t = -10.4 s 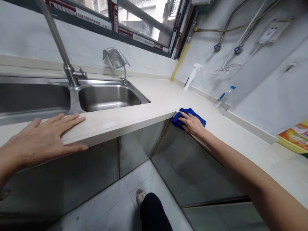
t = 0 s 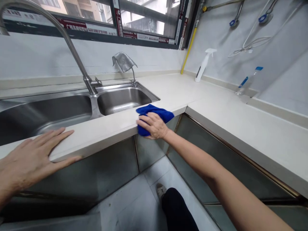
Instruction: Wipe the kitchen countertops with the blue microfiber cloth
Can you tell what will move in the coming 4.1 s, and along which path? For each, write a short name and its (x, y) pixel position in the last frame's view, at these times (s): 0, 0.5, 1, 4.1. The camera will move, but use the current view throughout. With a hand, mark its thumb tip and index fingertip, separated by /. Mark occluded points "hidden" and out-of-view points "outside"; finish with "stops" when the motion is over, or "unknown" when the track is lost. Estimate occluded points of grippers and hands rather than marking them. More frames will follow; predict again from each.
blue microfiber cloth: (154, 119) (174, 112) (129, 130) (99, 132)
left hand: (73, 159)/(68, 131) (79, 156)/(73, 132) (83, 156)/(70, 128) (120, 127)/(118, 118)
right hand: (141, 138)/(135, 122) (161, 122)/(161, 111) (103, 143)/(105, 132) (215, 122)/(210, 119)

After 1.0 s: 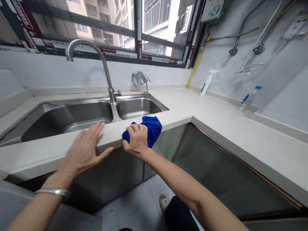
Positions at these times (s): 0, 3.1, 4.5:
blue microfiber cloth: (144, 131) (123, 131) (177, 112)
left hand: (112, 147)/(105, 125) (138, 129)/(136, 121) (186, 113)/(184, 111)
right hand: (124, 140)/(126, 131) (219, 131)/(215, 128) (223, 129)/(216, 126)

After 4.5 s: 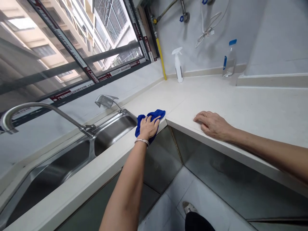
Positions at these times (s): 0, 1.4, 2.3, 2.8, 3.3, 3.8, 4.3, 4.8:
blue microfiber cloth: (149, 123) outside (115, 154) (142, 128) (155, 123) (151, 128) (147, 130) (151, 124)
left hand: (158, 121)/(158, 117) (31, 218)/(28, 214) (129, 143)/(127, 138) (154, 124)/(153, 119) (167, 124)/(168, 116) (160, 129)/(164, 126) (158, 128)/(158, 120) (165, 119)/(162, 115)

